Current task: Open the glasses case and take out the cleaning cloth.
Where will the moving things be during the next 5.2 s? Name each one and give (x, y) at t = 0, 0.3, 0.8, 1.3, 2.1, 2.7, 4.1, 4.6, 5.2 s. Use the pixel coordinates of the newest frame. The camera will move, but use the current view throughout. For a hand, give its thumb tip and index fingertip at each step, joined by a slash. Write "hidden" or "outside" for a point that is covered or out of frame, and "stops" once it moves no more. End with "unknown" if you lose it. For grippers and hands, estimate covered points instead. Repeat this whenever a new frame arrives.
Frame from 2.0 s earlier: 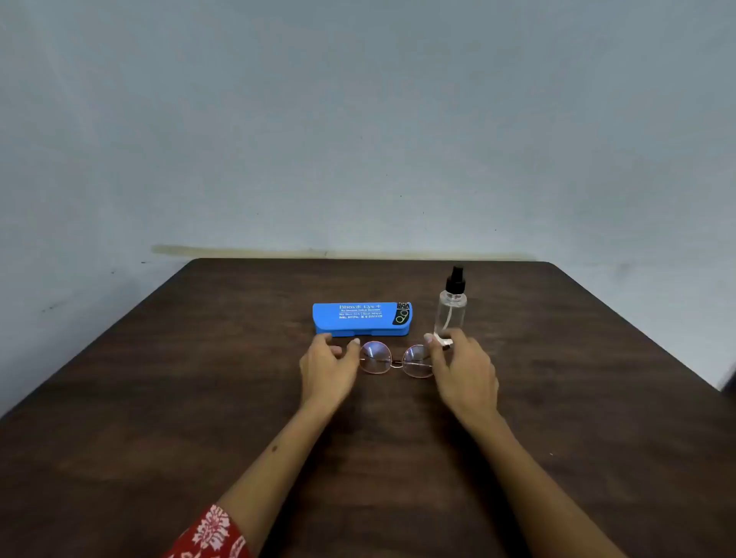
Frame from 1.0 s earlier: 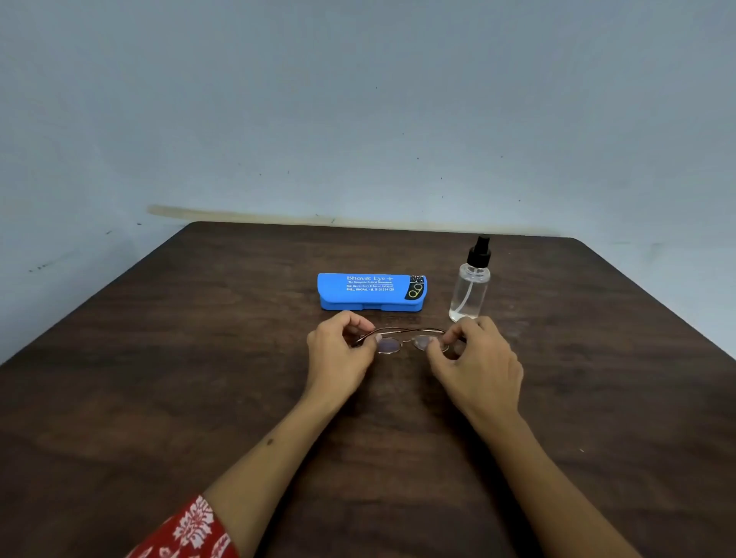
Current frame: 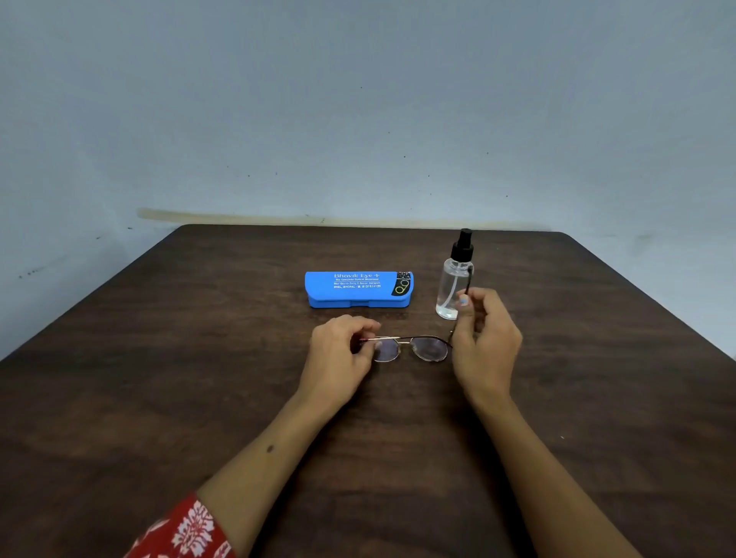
metal-framed glasses: (405, 343) (410, 343) (422, 346) stops
blue glasses case: (359, 289) (359, 289) (359, 289) (359, 289) (359, 289) (359, 288) (330, 296) (330, 289) (328, 288)
left hand: (376, 339)/(380, 321) (382, 336)/(386, 328) (382, 334)/(383, 331) (385, 337)/(378, 319) (318, 310)/(279, 266) (327, 315)/(292, 263) (305, 319)/(278, 267) stops
right hand: (466, 296)/(458, 296) (481, 298)/(474, 292) (494, 299)/(487, 292) (487, 314)/(486, 295) (387, 230)/(408, 168) (338, 303)/(360, 259) (309, 310)/(319, 278) (323, 257)/(320, 249) (337, 244)/(340, 227)

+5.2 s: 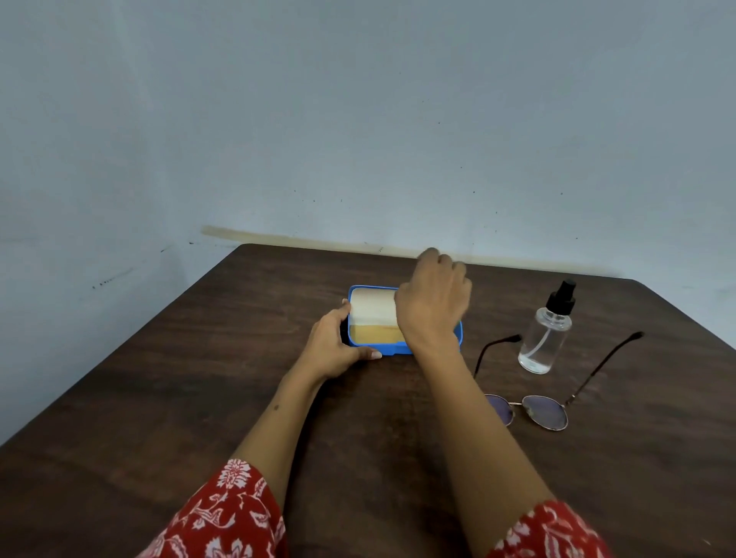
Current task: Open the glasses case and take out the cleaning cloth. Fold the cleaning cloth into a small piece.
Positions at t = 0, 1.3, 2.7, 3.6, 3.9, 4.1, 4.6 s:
yellow cleaning cloth: (382, 334) (380, 324) (576, 489) (573, 477) (556, 466) (557, 473) (589, 484)
left hand: (379, 357)/(350, 302) (367, 352)/(345, 300) (471, 450)/(472, 430) (483, 489)/(460, 431) (479, 485)/(447, 423) (473, 498)/(456, 439) (469, 494)/(476, 472)
right hand: (423, 284)/(426, 266) (418, 308)/(418, 299) (528, 346)/(523, 375) (569, 426)/(555, 414) (555, 409)/(557, 392) (563, 408)/(562, 388) (578, 413)/(581, 384)

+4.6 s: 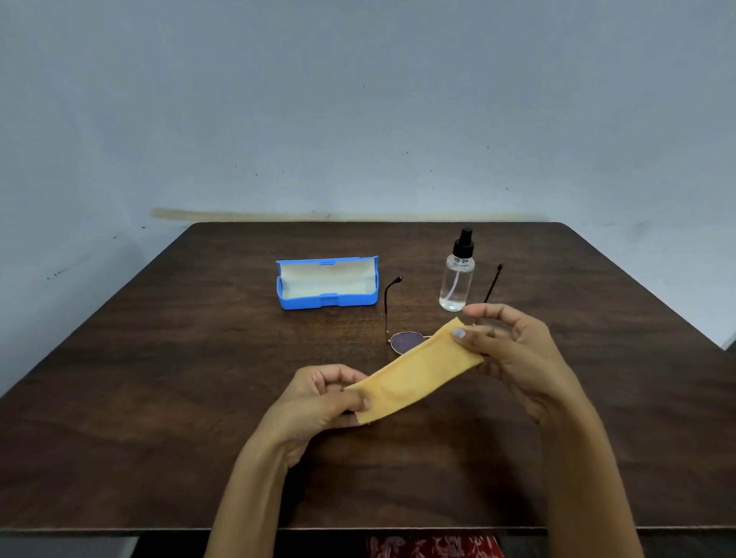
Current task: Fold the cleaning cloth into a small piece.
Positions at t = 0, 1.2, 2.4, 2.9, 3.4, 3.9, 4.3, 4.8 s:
yellow cleaning cloth: (414, 374) (414, 366) (401, 366) (396, 366) (394, 372) (390, 371) (389, 372) (375, 378)
left hand: (370, 405)/(376, 388) (393, 329)/(424, 342) (388, 359)/(385, 337) (387, 354)/(397, 345) (387, 365)/(385, 351) (382, 373)/(382, 348) (379, 378)/(362, 337) (344, 346)/(366, 358)
right hand: (451, 334)/(458, 312) (429, 336)/(404, 357) (399, 342)/(405, 314) (390, 348)/(398, 312) (389, 343)/(399, 311) (388, 372)/(378, 353) (394, 371)/(386, 354) (390, 351)/(370, 368)

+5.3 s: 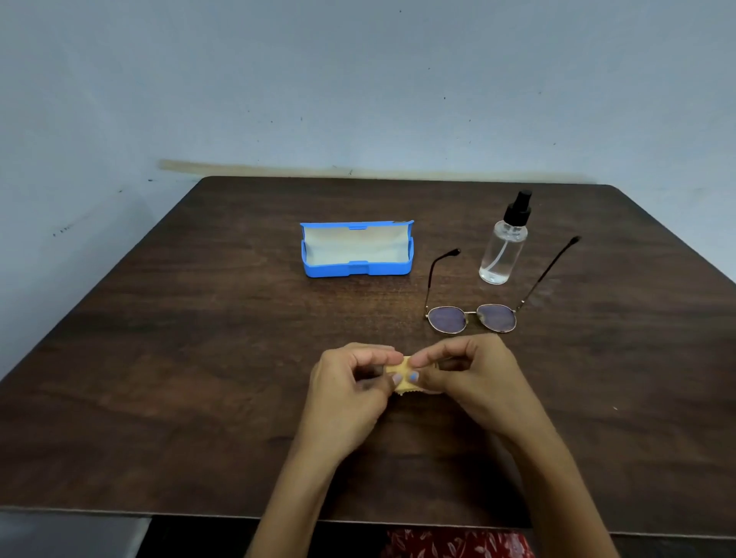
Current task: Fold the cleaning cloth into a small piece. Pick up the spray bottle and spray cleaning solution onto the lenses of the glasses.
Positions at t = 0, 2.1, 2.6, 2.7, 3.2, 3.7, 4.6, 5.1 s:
metal-framed glasses: (471, 313) (471, 313) (471, 313) (471, 313) (471, 313) (471, 314) (458, 283) (446, 266)
clear spray bottle with black cap: (506, 240) hidden (584, 249) (604, 258) (575, 312) (551, 318) (492, 295) (462, 294)

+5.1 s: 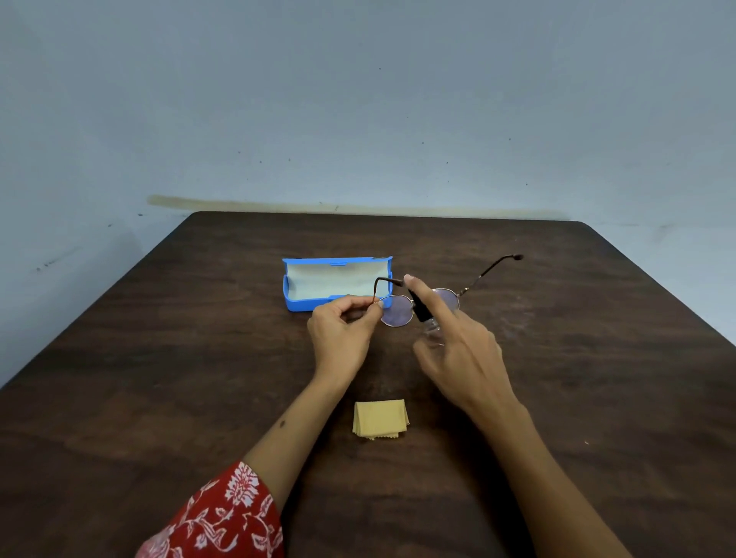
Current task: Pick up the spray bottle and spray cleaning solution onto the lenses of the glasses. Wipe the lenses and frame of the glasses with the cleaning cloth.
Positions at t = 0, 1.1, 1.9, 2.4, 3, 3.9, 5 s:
metal-framed glasses: (420, 301) (410, 291) (401, 289) (403, 288) (402, 292) (413, 310) (408, 308)
yellow cleaning cloth: (381, 419) (381, 419) (381, 419) (381, 419) (379, 420) (393, 318) (385, 324)
clear spray bottle with black cap: (434, 330) (466, 325) (507, 288) stops
left hand: (378, 304)/(376, 296) (370, 294)/(368, 287) (362, 293)/(360, 286) (362, 294)/(360, 288) (364, 297)/(364, 289) (381, 316)/(376, 311) (371, 319)/(373, 312)
right hand: (425, 339)/(406, 272) (456, 333)/(453, 261) (482, 282)/(507, 266) (485, 304)/(541, 273) (366, 419)/(379, 381) (399, 319)/(392, 316) (392, 340)/(384, 328)

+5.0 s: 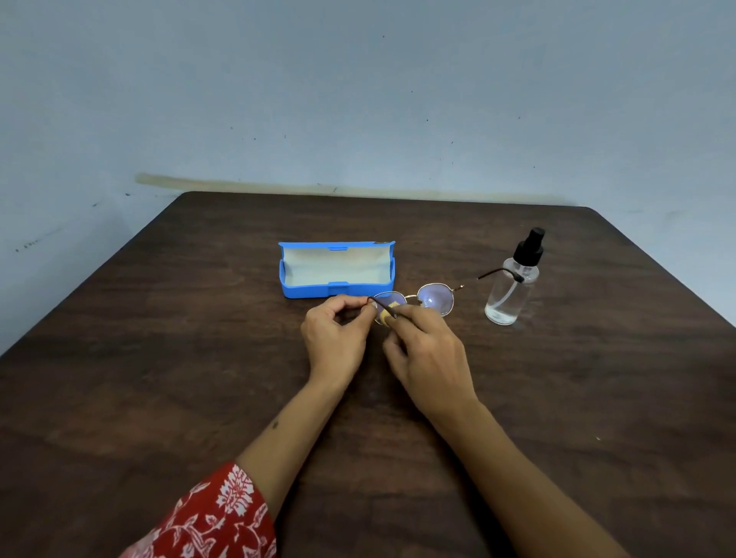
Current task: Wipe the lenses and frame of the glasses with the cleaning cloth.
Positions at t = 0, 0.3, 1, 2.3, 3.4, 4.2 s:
right hand: (395, 331)/(387, 317) (394, 332)/(386, 319) (396, 333)/(388, 320) (390, 340)/(380, 327) (397, 336)/(388, 324) (387, 342)/(374, 327)

